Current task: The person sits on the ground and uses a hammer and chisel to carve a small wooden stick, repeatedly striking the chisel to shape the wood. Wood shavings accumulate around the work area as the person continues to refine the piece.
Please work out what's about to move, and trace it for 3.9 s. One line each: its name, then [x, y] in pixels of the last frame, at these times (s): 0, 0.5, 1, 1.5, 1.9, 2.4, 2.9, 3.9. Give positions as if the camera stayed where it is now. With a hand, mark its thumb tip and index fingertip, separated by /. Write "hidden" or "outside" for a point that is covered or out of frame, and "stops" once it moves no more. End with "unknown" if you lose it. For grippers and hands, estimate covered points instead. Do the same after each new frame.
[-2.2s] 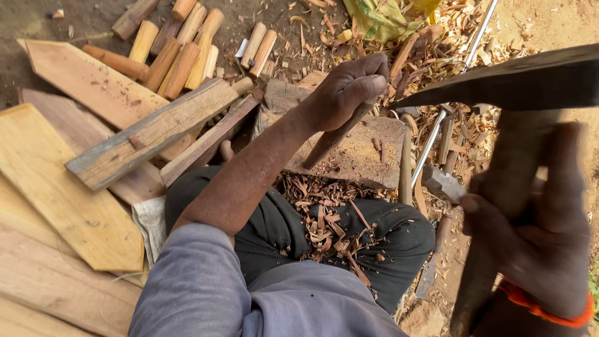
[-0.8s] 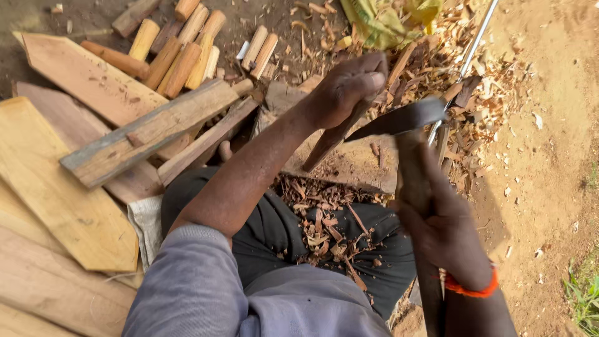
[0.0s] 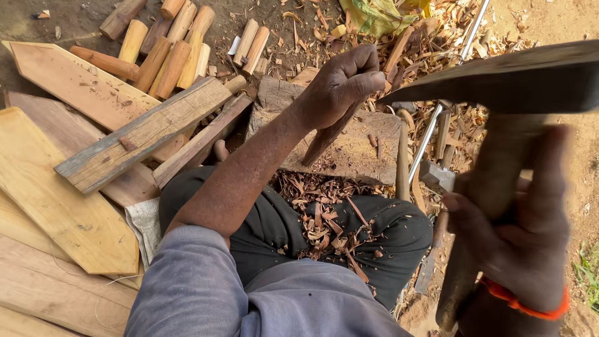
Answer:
steel-headed adze hammer with wooden handle: [501, 164] [436, 163] [530, 169] [457, 161] [476, 170] [467, 163] [526, 163] [454, 162]
left hand: [375, 83]/[356, 86] [375, 77]/[358, 85] [360, 70]/[354, 90] [358, 64]/[350, 83] [356, 62]/[351, 78] [356, 58]/[351, 77] [360, 68]/[353, 80] [363, 66]/[351, 77]
right hand: [445, 200]/[529, 121] [409, 196]/[453, 127] [441, 203]/[504, 126] [418, 202]/[487, 137] [426, 210]/[510, 146] [417, 200]/[497, 129] [449, 203]/[519, 136] [407, 200]/[477, 132]

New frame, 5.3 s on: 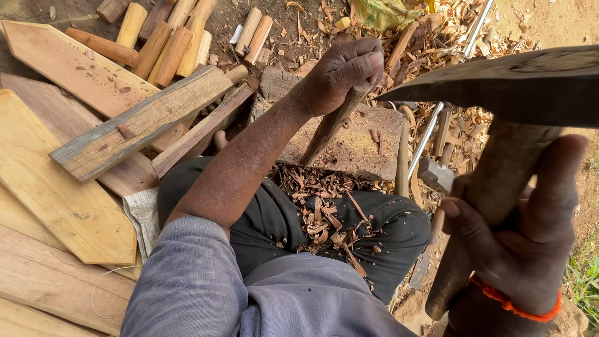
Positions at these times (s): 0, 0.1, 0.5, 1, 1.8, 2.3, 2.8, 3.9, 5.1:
dark brown wooden stick: [333, 124] [336, 121] [332, 117] [329, 113] [333, 109] [332, 109] [330, 109] [333, 105] [314, 86]
steel-headed adze hammer with wooden handle: [505, 168] [431, 162] [545, 178] [493, 166] [421, 149] [388, 162] [408, 155] [432, 151] [361, 172]
left hand: [373, 63]/[363, 80] [375, 60]/[366, 80] [375, 52]/[363, 79] [365, 37]/[357, 65] [369, 34]/[363, 58] [369, 31]/[368, 53] [364, 28]/[363, 55] [368, 31]/[365, 50] outside/[329, 20]
right hand: [445, 209]/[546, 144] [403, 194]/[446, 126] [467, 221]/[578, 159] [443, 205]/[555, 142] [397, 183]/[441, 111] [377, 186]/[395, 128] [389, 184]/[423, 124] [398, 188]/[455, 125] [343, 182]/[367, 132]

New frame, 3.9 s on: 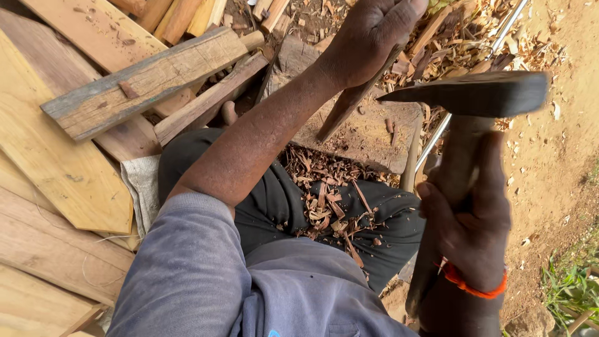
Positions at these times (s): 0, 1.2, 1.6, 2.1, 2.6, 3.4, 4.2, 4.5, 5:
dark brown wooden stick: [358, 92] [342, 69] [344, 68] [338, 57] [345, 54] [300, 201] [270, 91] [350, 49] [337, 62]
steel-headed adze hammer with wooden handle: [461, 157] [374, 167] [366, 166] [372, 168] [371, 167] [389, 186] [378, 186] [370, 181] [368, 177]
left hand: [413, 14]/[402, 36] outside outside outside/[360, 9] outside [279, 231]/[265, 196] [303, 142]/[297, 126] [353, 71]/[365, 52] unknown
right hand: [417, 191]/[491, 134] [353, 174]/[387, 125] [348, 176]/[381, 125] [354, 176]/[384, 128] [354, 177]/[384, 129] [365, 198]/[403, 140] [355, 193]/[389, 140] [350, 187]/[374, 137] [346, 182]/[379, 138]

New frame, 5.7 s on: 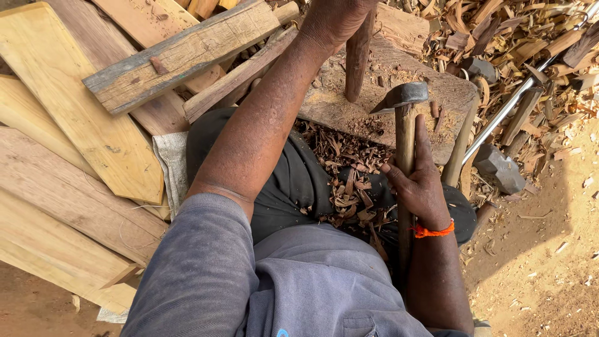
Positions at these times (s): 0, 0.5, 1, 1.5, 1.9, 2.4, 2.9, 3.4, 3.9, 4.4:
dark brown wooden stick: [360, 33] [382, 28] [404, 57] [401, 57] [399, 59] [397, 55] [395, 51] [395, 46] [389, 44] [387, 50]
steel-headed adze hammer with wooden handle: [405, 152] [407, 159] [569, 192] [582, 197] [576, 196] [558, 194] [555, 173] [574, 172] [534, 156] [520, 157]
left hand: outside/[380, 2] outside/[400, 23] [417, 1]/[437, 33] [417, 19]/[441, 12] outside/[437, 30] outside/[439, 17] outside/[431, 15] outside/[432, 12] outside/[433, 5] outside/[425, 17]
right hand: [387, 170]/[424, 119] [384, 168]/[421, 114] [487, 218]/outside [503, 218]/outside [491, 222]/outside [461, 212]/[583, 157] [481, 200]/outside [476, 202]/outside [462, 193]/[594, 128] [452, 189]/[573, 123]

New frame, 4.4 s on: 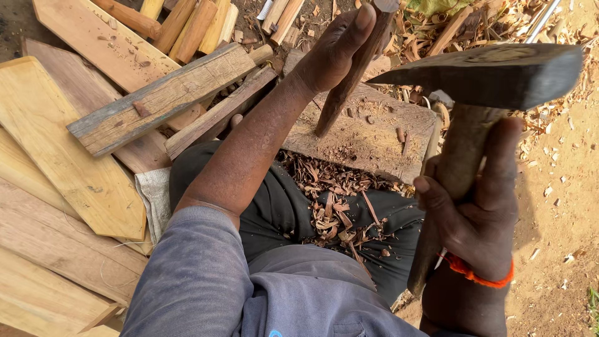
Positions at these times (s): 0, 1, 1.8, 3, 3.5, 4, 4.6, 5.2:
dark brown wooden stick: [351, 73] [354, 73] [350, 70] [347, 67] [337, 68] [344, 61] [354, 48] [340, 48]
steel-headed adze hammer with wooden handle: [464, 152] [421, 149] [438, 150] [376, 159] [372, 157] [366, 162] [370, 180] [370, 180]
left hand: [363, 28]/[379, 46] [366, 30]/[386, 32] [359, 27]/[378, 42] [343, 20]/[362, 48] [344, 16]/[363, 40] unknown
right hand: [416, 184]/[497, 121] [391, 180]/[437, 119] [403, 188]/[463, 127] [368, 181]/[390, 125] [368, 178]/[391, 122] [358, 182]/[372, 129] [376, 153]/[402, 120] [338, 204]/[321, 183]

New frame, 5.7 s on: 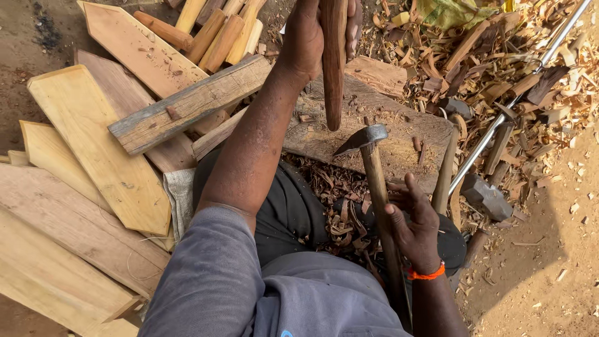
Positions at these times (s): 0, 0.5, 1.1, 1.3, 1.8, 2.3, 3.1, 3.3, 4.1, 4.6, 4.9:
dark brown wooden stick: [333, 51] [348, 80] [356, 84] [357, 84] [348, 81] [340, 80] [344, 77] [343, 77] [339, 82] [345, 85] [349, 82]
steel-headed adze hammer with wooden handle: [378, 187] [376, 177] [447, 146] [571, 195] [527, 163] [479, 161] [422, 140] [475, 151] [387, 152] [399, 153] [438, 154]
left hand: outside/[348, 19] [347, 17]/[373, 54] [362, 28]/[382, 60] [362, 31]/[385, 57] [352, 24]/[376, 56] [344, 15]/[373, 46] [342, 12]/[373, 40] [345, 18]/[372, 45] [359, 21]/[374, 32] [371, 33]/[368, 36] [373, 39]/[366, 39]
right hand: [383, 199]/[406, 163] [365, 188]/[382, 131] [428, 175]/[520, 98] [443, 184]/[548, 119] [448, 183]/[568, 115] [420, 183]/[507, 117] [390, 161]/[441, 86] [416, 173]/[497, 98] [376, 161]/[398, 97] [385, 163]/[414, 96] [398, 172]/[458, 99]

